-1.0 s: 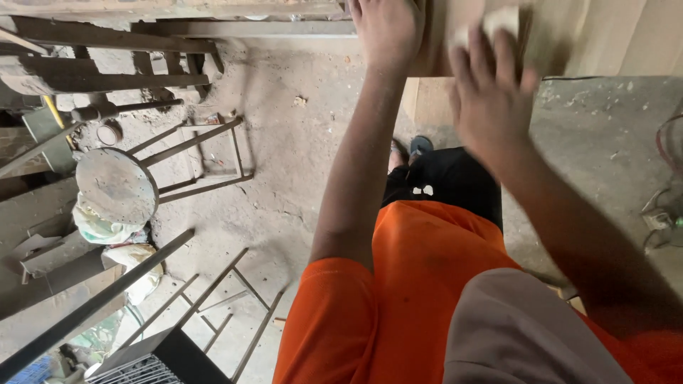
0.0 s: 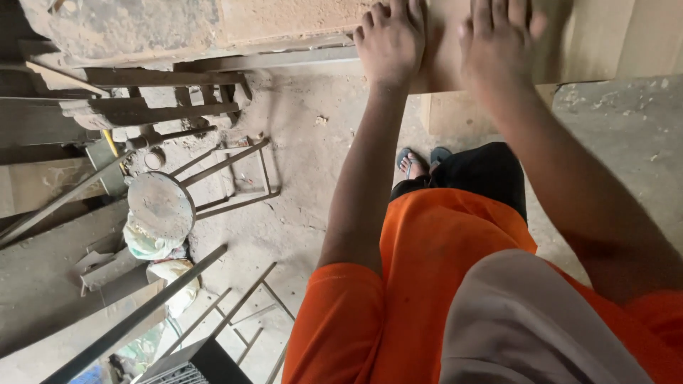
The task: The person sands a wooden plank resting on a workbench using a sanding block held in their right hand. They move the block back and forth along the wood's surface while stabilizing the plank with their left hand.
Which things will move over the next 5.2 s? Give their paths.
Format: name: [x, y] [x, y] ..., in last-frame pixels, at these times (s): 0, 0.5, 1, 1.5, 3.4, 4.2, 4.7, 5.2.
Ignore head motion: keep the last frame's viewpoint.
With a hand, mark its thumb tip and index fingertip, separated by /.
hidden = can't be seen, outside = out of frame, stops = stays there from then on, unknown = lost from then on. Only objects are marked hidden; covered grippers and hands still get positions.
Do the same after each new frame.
folded piece of sandpaper: [489, 72] [498, 52] [494, 73] [494, 31] hidden outside [460, 81] [488, 143]
left hand: [413, 5]/[395, 9] [411, 6]/[396, 13] [410, 10]/[397, 14] [407, 17]/[397, 24] [407, 4]/[395, 10] outside/[395, 14] outside/[394, 13] [473, 144]/[471, 95]
right hand: [462, 31]/[479, 4] [455, 85]/[474, 50] [454, 99]/[474, 66] [463, 59]/[479, 29] unknown

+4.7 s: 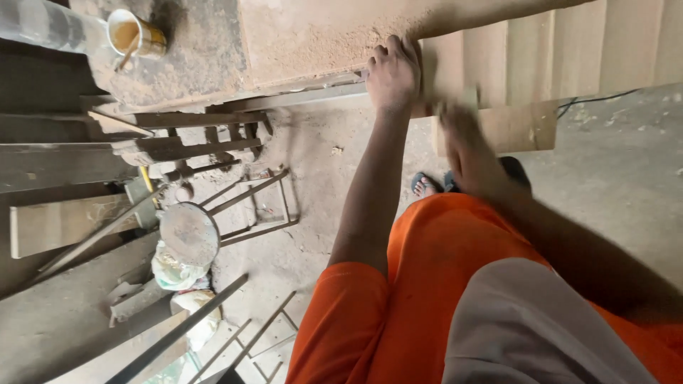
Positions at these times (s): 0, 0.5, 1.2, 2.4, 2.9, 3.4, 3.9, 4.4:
folded piece of sandpaper: [459, 102] [488, 156] [450, 62] [460, 62] [455, 20] [453, 30] [463, 78] [463, 66]
left hand: [407, 36]/[398, 50] [473, 156]/[470, 114] [479, 113]/[450, 74] [472, 97]/[468, 64] [467, 61]/[465, 27] [459, 76]/[461, 40] [472, 114]/[473, 78] [472, 100]/[474, 67]
right hand: [452, 137]/[441, 107] [481, 163]/[476, 160] [523, 17]/[531, 8] stops

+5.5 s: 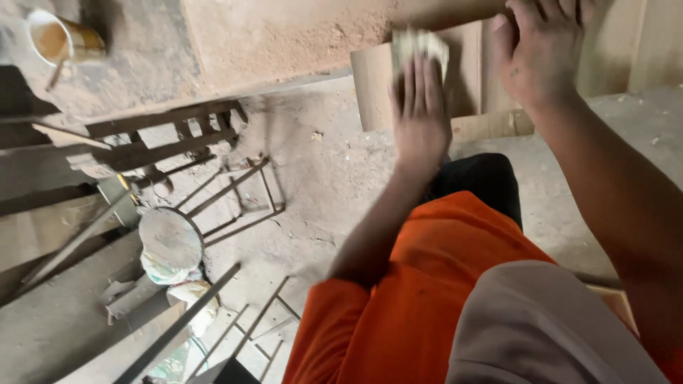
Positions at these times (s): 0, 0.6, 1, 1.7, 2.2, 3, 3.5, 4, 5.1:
folded piece of sandpaper: [420, 53] [423, 78] [424, 78] [428, 75] [421, 93] [423, 105] [420, 76] [418, 23] [435, 125]
left hand: [441, 92]/[427, 55] [453, 109]/[434, 77] [449, 111]/[435, 77] [441, 111]/[437, 71] [449, 123]/[433, 90] [452, 132]/[436, 102] [447, 107]/[433, 74] [440, 80]/[429, 40] [459, 131]/[428, 80]

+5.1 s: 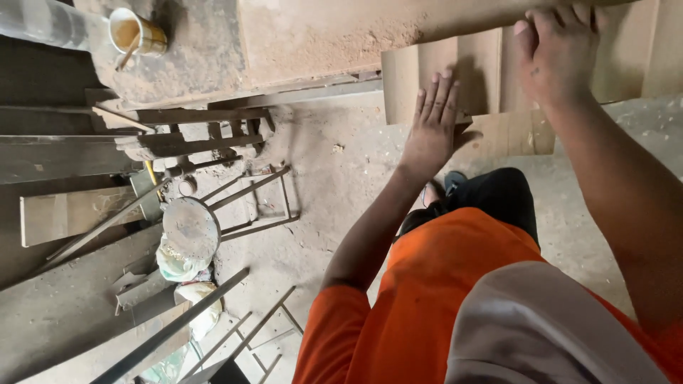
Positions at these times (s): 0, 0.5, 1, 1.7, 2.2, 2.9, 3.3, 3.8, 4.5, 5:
folded piece of sandpaper: [459, 124] [428, 176] [461, 197] [479, 74] [475, 28] [467, 86] [465, 93] [467, 58] [468, 89] [463, 34]
left hand: [482, 132]/[455, 81] [444, 187]/[441, 178] [446, 183]/[446, 177] [430, 59]/[406, 34] [424, 53]/[407, 40] [425, 53]/[400, 44] stops
right hand: [525, 20]/[535, 24] [496, 64]/[515, 29] [464, 209]/[467, 195] [445, 85]/[459, 55] [435, 50]/[463, 2] [451, 96]/[454, 65] [456, 105]/[454, 75] [457, 75]/[455, 44] [456, 103]/[454, 73] [455, 67]/[452, 33]

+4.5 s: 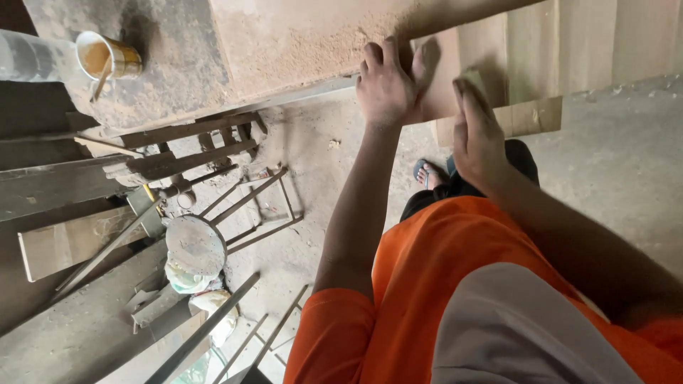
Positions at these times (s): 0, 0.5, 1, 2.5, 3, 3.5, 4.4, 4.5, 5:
folded piece of sandpaper: [473, 90] [462, 31] [470, 28] [459, 29] [473, 35] [466, 87] [456, 167] [479, 147] [462, 86]
left hand: [421, 51]/[391, 44] [423, 51]/[392, 43] [423, 53]/[393, 46] [423, 51]/[395, 40] [394, 48]/[391, 38] [394, 51]/[394, 48] [392, 43]/[396, 48] stops
right hand: [461, 106]/[456, 75] [455, 66]/[449, 31] [457, 56]/[448, 20] [458, 54]/[447, 21] [460, 67]/[440, 30] [491, 15]/[498, 24] [468, 187]/[446, 168] [487, 172]/[469, 143] [454, 121]/[453, 88]

